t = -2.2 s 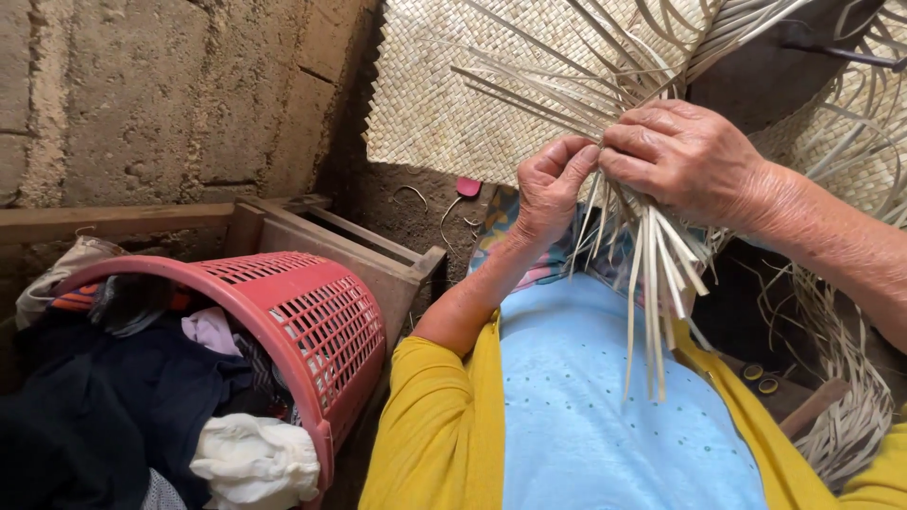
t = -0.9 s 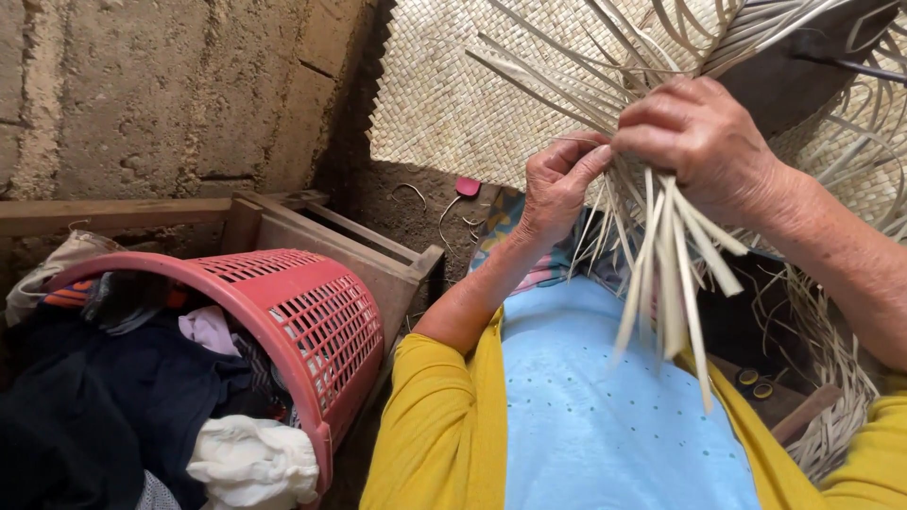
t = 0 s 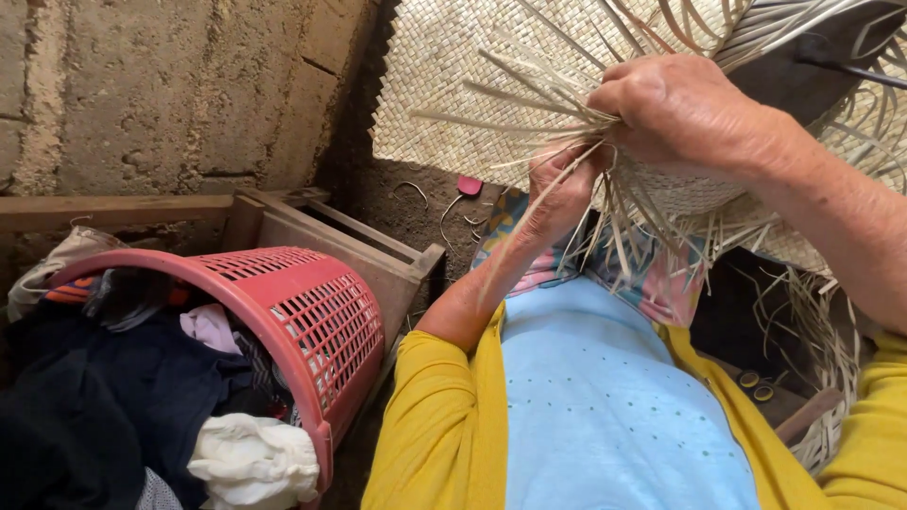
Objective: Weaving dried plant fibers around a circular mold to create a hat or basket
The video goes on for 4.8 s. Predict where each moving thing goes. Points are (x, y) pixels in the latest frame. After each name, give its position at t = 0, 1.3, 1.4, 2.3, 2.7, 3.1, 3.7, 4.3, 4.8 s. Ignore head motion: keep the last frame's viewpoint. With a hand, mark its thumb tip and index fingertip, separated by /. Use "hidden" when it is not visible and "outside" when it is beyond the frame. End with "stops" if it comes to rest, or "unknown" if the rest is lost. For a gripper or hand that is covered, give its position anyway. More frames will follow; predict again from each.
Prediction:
partly woven straw basket on dark round mold: (723, 99) (730, 89) (731, 91) (728, 102) (737, 100) (735, 97) (736, 103) (736, 100) (747, 102)
left hand: (608, 149)/(616, 137) (619, 151)/(618, 142) (619, 151)/(618, 144) (619, 148)/(615, 138) (623, 143)/(629, 138) (625, 145)/(629, 134) (626, 142)/(625, 141) (629, 129)/(633, 130) (620, 129)/(620, 148)
right hand: (609, 124)/(601, 121) (621, 146)/(629, 133) (616, 150)/(625, 132) (617, 129)/(627, 126) (646, 168)/(639, 158) (636, 155)/(633, 137) (605, 136)/(614, 115) (642, 143)/(641, 136) (615, 117)/(628, 117)

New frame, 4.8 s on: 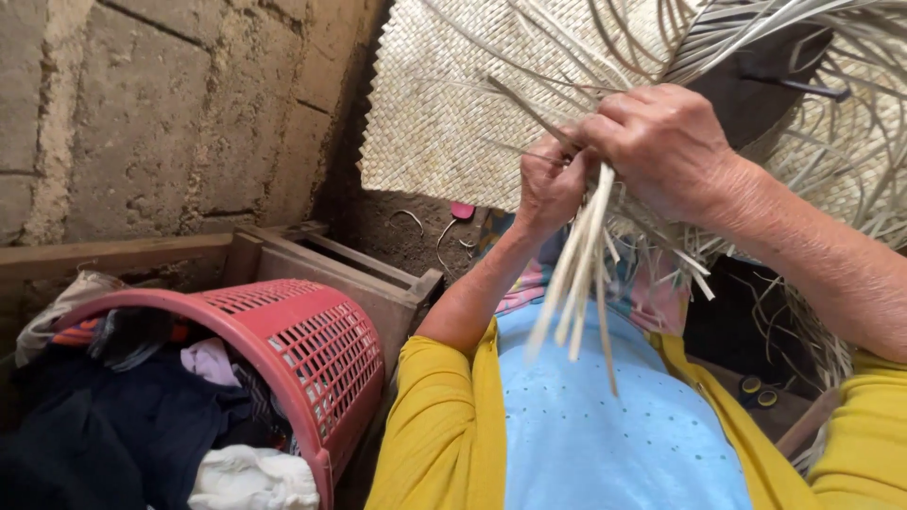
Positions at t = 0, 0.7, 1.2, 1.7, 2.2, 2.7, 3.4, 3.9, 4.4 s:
left hand: (589, 146)/(591, 163) (608, 136)/(612, 135) (607, 130)/(609, 131) (607, 136)/(608, 142) (593, 137)/(600, 118) (596, 137)/(606, 145) (614, 138)/(617, 133) (621, 141)/(621, 136) (615, 139)/(613, 126)
right hand: (582, 135)/(594, 134) (613, 152)/(610, 138) (613, 165)/(608, 144) (589, 125)/(599, 123) (615, 119)/(609, 120) (607, 151)/(606, 143) (626, 138)/(625, 130) (628, 138)/(633, 127) (624, 136)/(626, 138)

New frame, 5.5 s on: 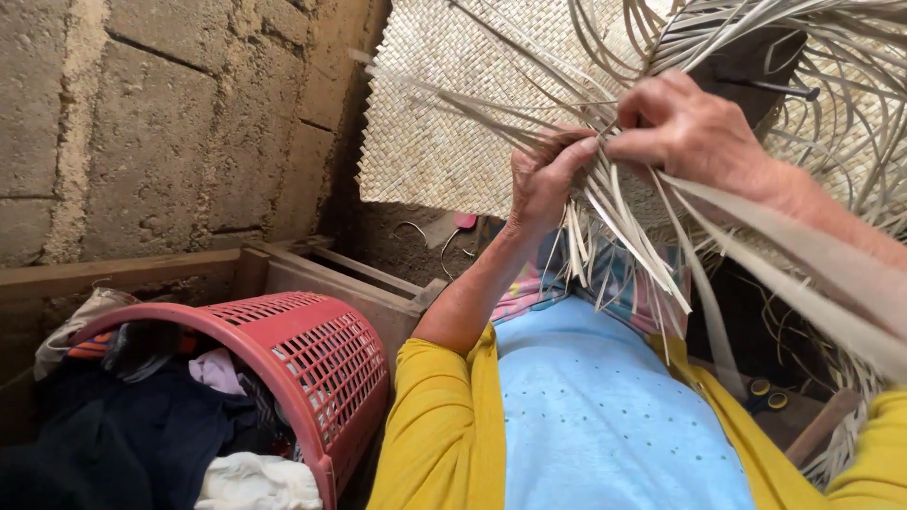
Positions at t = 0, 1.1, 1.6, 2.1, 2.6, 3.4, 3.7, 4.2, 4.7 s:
left hand: (592, 140)/(598, 133) (603, 137)/(596, 138) (603, 129)/(607, 125) (606, 127)/(608, 125) (604, 122)/(611, 112) (613, 111)/(613, 124) (605, 117)/(611, 112) (606, 111)/(607, 123) (618, 117)/(618, 114)
right hand: (626, 161)/(607, 159) (575, 122)/(598, 109) (617, 136)/(605, 129) (592, 93)/(589, 105) (607, 121)/(612, 110) (586, 119)/(598, 96) (606, 101)/(612, 102) (621, 157)/(622, 155) (634, 55)/(636, 58)

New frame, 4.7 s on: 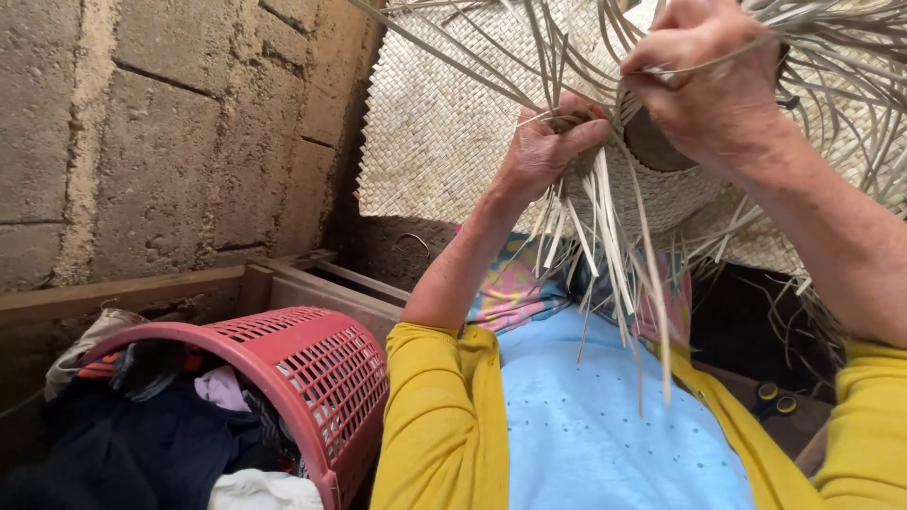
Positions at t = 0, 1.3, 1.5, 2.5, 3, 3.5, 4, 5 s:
left hand: (609, 129)/(609, 126) (615, 118)/(610, 127) (611, 119)/(611, 121) (610, 115)/(608, 119) (600, 116)/(586, 125) (606, 105)/(603, 91) (475, 89)/(502, 87) (572, 112)/(571, 100)
right hand: (623, 69)/(625, 72) (661, 147)/(627, 146) (662, 103)/(629, 110) (642, 99)/(640, 116) (583, 55)/(593, 96) (544, 276)/(566, 248) (559, 286)/(582, 256) (727, 77)/(732, 84)

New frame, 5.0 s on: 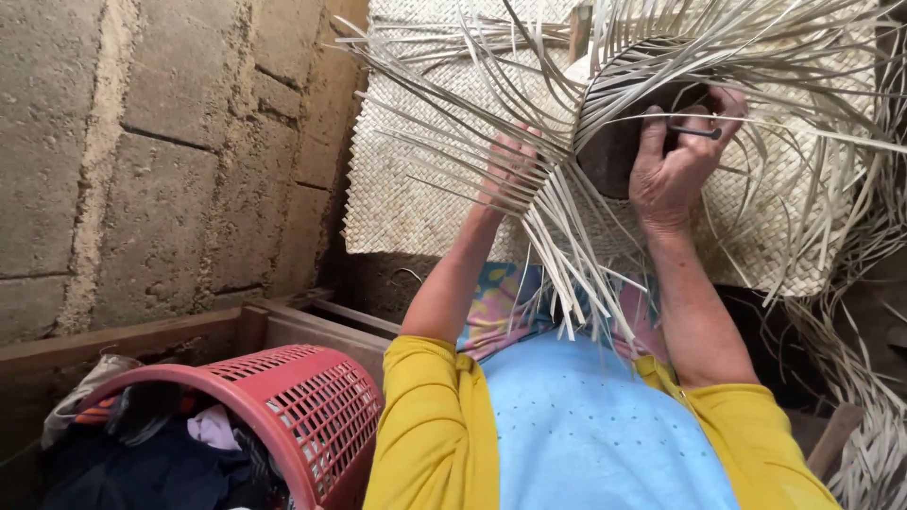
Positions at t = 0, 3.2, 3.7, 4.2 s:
left hand: (539, 148)/(536, 137) outside unknown

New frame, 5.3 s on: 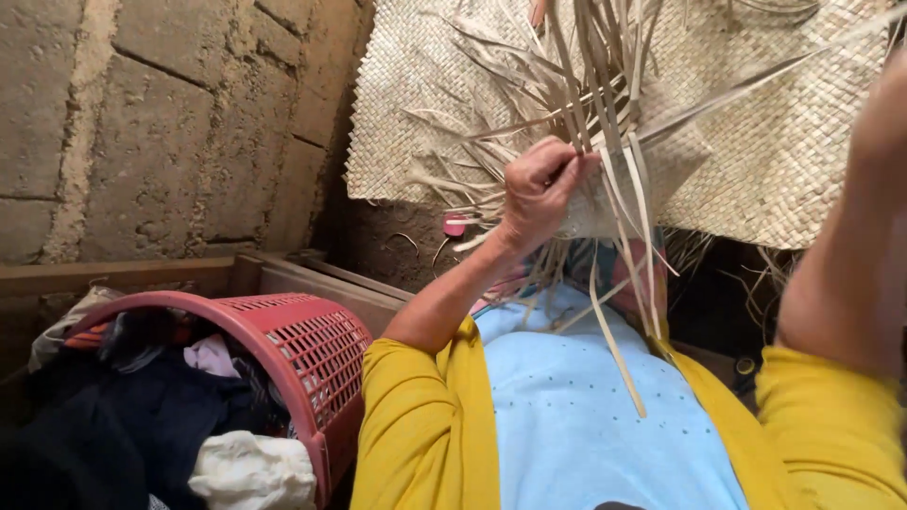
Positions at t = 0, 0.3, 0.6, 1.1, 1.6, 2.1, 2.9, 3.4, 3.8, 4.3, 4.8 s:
small partly woven straw pouch with loose strands: (624, 163) (636, 174) (625, 171) (624, 165) (639, 141) (626, 155) (622, 155) (630, 153) (639, 148) (636, 150) (618, 136)
left hand: (589, 161)/(587, 171) (598, 178)/(592, 188) (577, 145)/(577, 180) (614, 124)/(603, 155) (632, 162)/(635, 155) (605, 186)/(608, 182) (605, 189)/(604, 182) (615, 185)/(603, 205) (624, 189)/(628, 167) (622, 194)/(614, 177) (604, 172)/(596, 153)
right hand: (729, 82)/(727, 79) (600, 257)/(605, 221) (605, 225)/(605, 208) (610, 231)/(605, 217) (607, 227)/(599, 215) (645, 177)/(641, 159) (590, 129)/(604, 124) (629, 166)/(635, 163) (634, 168)/(639, 160) (621, 172)/(621, 163) (606, 171)/(605, 149)

